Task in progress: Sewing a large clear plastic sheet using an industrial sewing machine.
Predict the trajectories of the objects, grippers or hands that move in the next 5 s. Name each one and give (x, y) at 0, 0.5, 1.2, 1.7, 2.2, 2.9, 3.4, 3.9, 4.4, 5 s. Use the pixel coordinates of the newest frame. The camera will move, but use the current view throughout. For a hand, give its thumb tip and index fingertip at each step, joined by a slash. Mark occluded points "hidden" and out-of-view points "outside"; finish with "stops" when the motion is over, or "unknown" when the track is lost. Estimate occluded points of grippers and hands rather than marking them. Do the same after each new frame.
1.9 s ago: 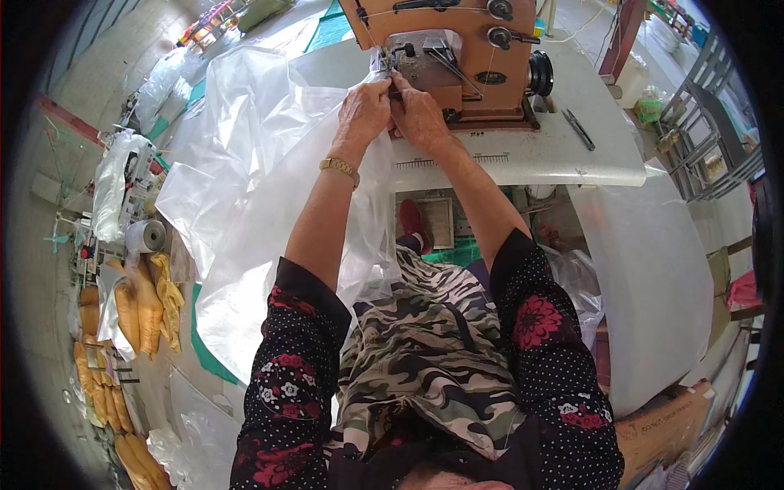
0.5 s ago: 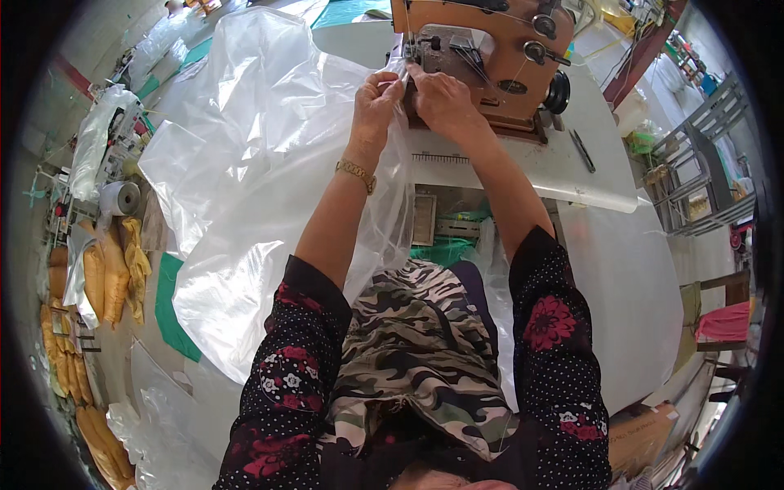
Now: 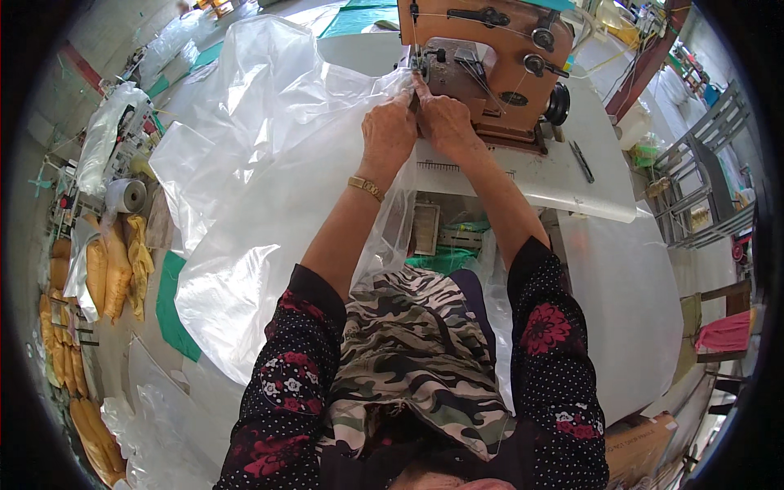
right hand: (424, 112)/(419, 76) (417, 111)/(424, 73) (412, 108)/(422, 72) (410, 110)/(406, 75) (416, 104)/(414, 69) (425, 110)/(409, 74) (417, 98)/(403, 67) outside (418, 134)/(418, 120) (413, 135)/(414, 111)

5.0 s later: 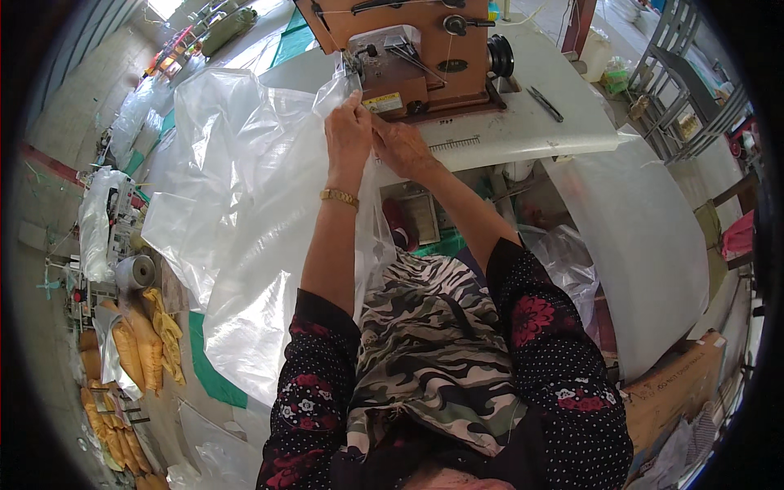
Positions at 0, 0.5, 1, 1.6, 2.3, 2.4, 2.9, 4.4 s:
large clear plastic sheet: (255, 227) (252, 222) (272, 232) (275, 257) (285, 263) (286, 262) (276, 272) (269, 260)
left hand: (360, 105)/(358, 92) (356, 100)/(352, 90) (377, 238)/(361, 224) (350, 294)/(348, 285) (380, 291)/(376, 282) (382, 288)/(378, 279) (370, 297)/(372, 293) (343, 305)/(343, 298)
right hand: (371, 135)/(365, 112) (371, 134)/(365, 115) (392, 213)/(391, 206) (392, 262)/(390, 259) (414, 275)/(415, 268) (422, 271)/(422, 272) (386, 313)/(397, 310) (360, 207)/(360, 204)

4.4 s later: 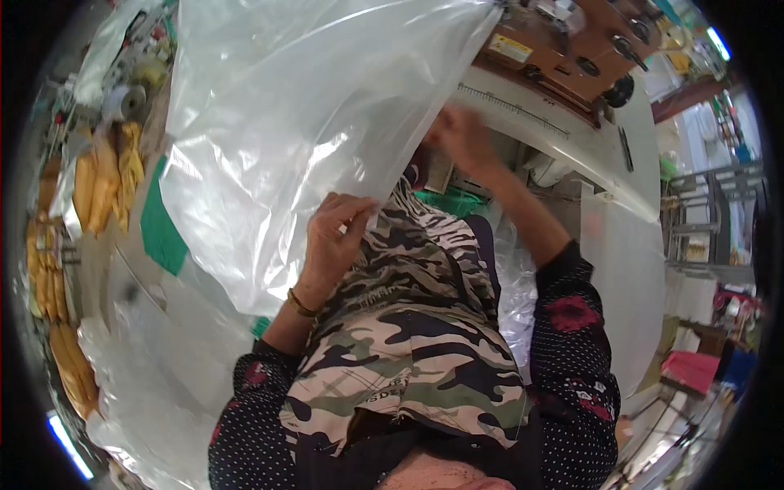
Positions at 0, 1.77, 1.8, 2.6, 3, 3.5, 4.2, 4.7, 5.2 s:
large clear plastic sheet: (306, 122) (293, 140) (294, 140) (291, 124) (303, 121) (343, 89) (349, 54) (345, 73) (327, 99)
left hand: (363, 211)/(367, 203) (374, 173)/(384, 147) (377, 170)/(385, 145) (369, 159)/(375, 143) (386, 180)/(398, 164) (432, 205)/(447, 190) (465, 80)/(460, 77) (428, 129)/(428, 92) (358, 208)/(352, 209)
right hand: (428, 122)/(426, 119) (412, 127)/(427, 110) (415, 125)/(430, 108) (456, 52)/(476, 40) (464, 34)/(475, 16) (488, 46)/(488, 31) (478, 49)/(481, 30) (497, 67)/(507, 38) (416, 181)/(420, 177)

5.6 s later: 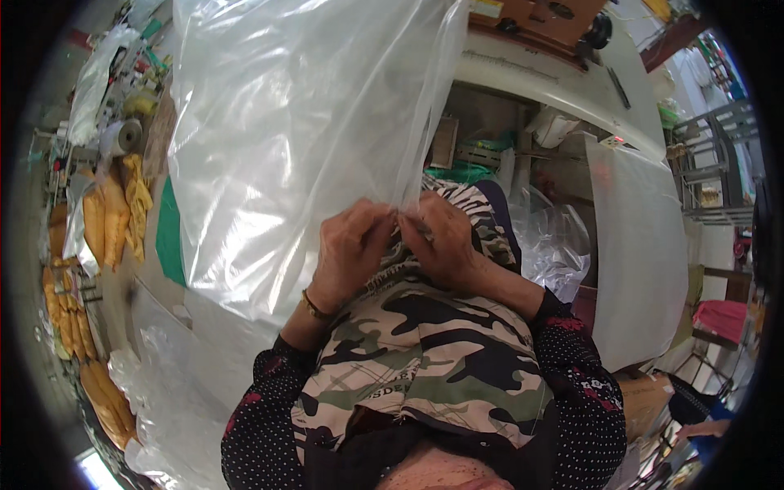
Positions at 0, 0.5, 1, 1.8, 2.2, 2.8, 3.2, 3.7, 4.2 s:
large clear plastic sheet: (306, 129) (296, 157) (291, 114) (303, 140) (307, 161) (304, 165) (295, 158) (290, 128) (294, 106)
left hand: (390, 219)/(389, 212) (378, 225)/(384, 216) (278, 169)/(277, 172) (386, 210)/(385, 211) (394, 211)/(393, 217) (380, 212)/(376, 185) (362, 204)/(366, 178) (370, 189)/(377, 172) (361, 191)/(366, 173)
right hand: (401, 226)/(408, 218) (391, 229)/(384, 213) (413, 129)/(430, 105) (368, 198)/(363, 194) (416, 189)/(400, 183) (402, 197)/(391, 193) (393, 158)/(386, 149) (402, 130)/(408, 111) (422, 69)/(434, 55)

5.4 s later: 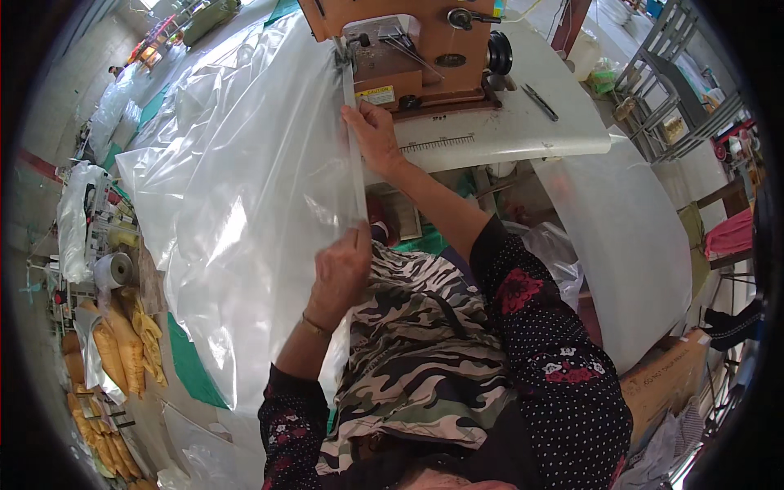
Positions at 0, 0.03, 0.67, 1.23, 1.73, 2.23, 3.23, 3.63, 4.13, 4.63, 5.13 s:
large clear plastic sheet: (251, 202) (252, 202) (232, 210) (237, 212) (233, 208) (232, 207) (221, 216) (217, 221) (222, 212) stops
black thread snips: (540, 102) (540, 102) (540, 102) (540, 102) (540, 102) (540, 102) (537, 99) (545, 102) (351, 103) (395, 98) (436, 95)
left hand: (361, 246)/(365, 227) (359, 240)/(363, 222) (345, 114)/(343, 112) (349, 166)/(349, 146) (336, 127)/(339, 109) (337, 131)/(337, 108) (304, 95)/(307, 88) (288, 118)/(284, 105) (286, 124)/(282, 112) stops
right hand: (343, 109)/(342, 124) (343, 110)/(342, 125) (354, 105)/(351, 96) (363, 104)/(347, 88) (357, 99)/(343, 81) (363, 99)/(349, 81) (535, 105)/(544, 96) (548, 116)/(549, 110) (358, 116)/(359, 85) (343, 71)/(342, 69) (450, 102)/(451, 80)

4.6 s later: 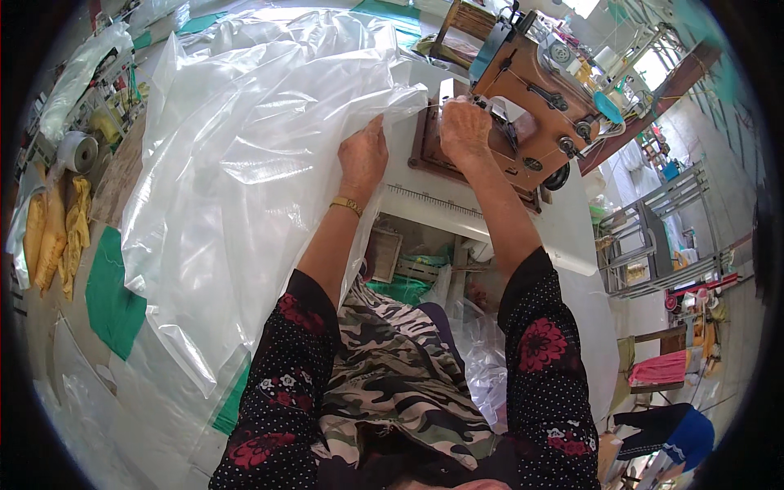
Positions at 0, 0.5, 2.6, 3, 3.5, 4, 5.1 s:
large clear plastic sheet: (251, 171) (252, 170) (163, 308) outside outside hidden hidden
black thread snips: (492, 172) (513, 186) (568, 233) (568, 233) (568, 233) (568, 233) hidden
large clear plastic sheet: hidden hidden hidden (193, 257) (193, 257) (190, 239) (177, 238)
left hand: (380, 129)/(381, 115) (379, 132)/(379, 119) outside unknown
right hand: (452, 119)/(450, 116) (517, 195)/(526, 179) (263, 243)/(254, 232) (337, 154)/(341, 138) (337, 159)/(344, 137) (327, 166)/(331, 144) (323, 169)/(335, 146)

